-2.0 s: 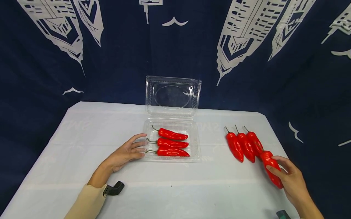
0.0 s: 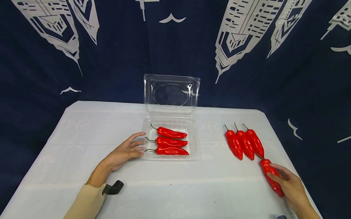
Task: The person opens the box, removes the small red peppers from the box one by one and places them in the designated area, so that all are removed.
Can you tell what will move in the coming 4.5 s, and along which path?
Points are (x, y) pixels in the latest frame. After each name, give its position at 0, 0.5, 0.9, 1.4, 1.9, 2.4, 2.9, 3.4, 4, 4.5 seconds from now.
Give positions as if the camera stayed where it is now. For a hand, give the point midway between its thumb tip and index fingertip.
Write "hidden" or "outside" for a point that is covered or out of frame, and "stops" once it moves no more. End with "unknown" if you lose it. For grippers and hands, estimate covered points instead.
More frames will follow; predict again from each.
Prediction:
right hand: (272, 168) (272, 167) (273, 167) (278, 163) (277, 156) (267, 148) (251, 138) (230, 132) (211, 125) (195, 125)

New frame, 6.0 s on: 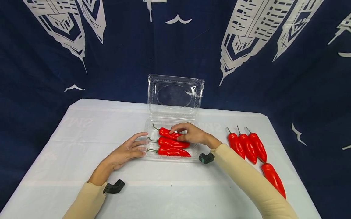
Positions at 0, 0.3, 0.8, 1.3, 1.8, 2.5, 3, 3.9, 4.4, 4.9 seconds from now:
red pepper: (173, 134) (173, 134) (173, 134) (173, 134) (173, 134) (176, 128) (186, 130) (213, 140) (226, 149) (241, 167)
right hand: (177, 136) (178, 138) (178, 138) (178, 137) (178, 136) (183, 129) (194, 130) (217, 139) (231, 150) (244, 166)

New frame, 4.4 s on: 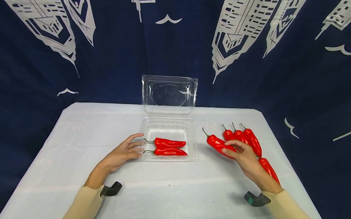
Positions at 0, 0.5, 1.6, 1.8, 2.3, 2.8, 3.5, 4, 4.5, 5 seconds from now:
red pepper: (220, 147) (236, 163) (253, 181) (253, 181) (254, 181) (254, 179) (255, 176) (256, 173) stops
right hand: (225, 147) (240, 162) (260, 184) (261, 184) (260, 184) (256, 181) (259, 178) (261, 176) (256, 173) (241, 157)

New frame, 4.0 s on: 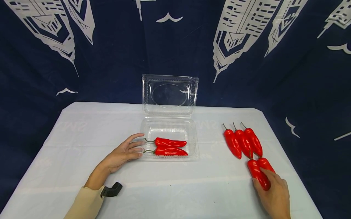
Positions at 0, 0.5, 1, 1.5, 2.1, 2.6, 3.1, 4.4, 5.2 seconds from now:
right hand: (262, 176) (257, 173) (242, 157) (221, 145) (193, 138) (178, 136) (173, 139) (167, 142) (168, 141)

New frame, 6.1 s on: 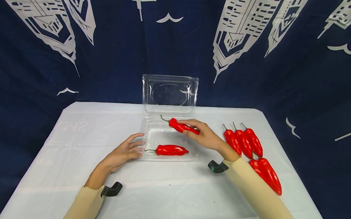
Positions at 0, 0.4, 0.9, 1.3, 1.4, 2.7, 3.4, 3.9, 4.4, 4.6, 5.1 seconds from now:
red pepper: (184, 128) (202, 130) (222, 145) (242, 164) (244, 167) (245, 187) (248, 180) (247, 178) stops
right hand: (185, 128) (203, 129) (223, 145) (241, 164) (243, 166) (245, 190) (248, 183) (249, 180) (246, 178) (243, 175) (230, 160)

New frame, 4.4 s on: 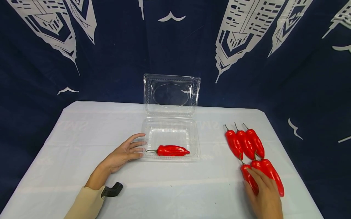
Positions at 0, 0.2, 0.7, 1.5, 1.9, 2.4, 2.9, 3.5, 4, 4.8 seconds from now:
red pepper: (173, 151) (173, 151) (173, 151) (173, 151) (173, 151) (172, 150) (171, 151) (171, 150) (171, 144) (199, 122)
right hand: (248, 179) (244, 176) (232, 161) (197, 142) (182, 143) (173, 149) (172, 154) (171, 153) (172, 145) (200, 119)

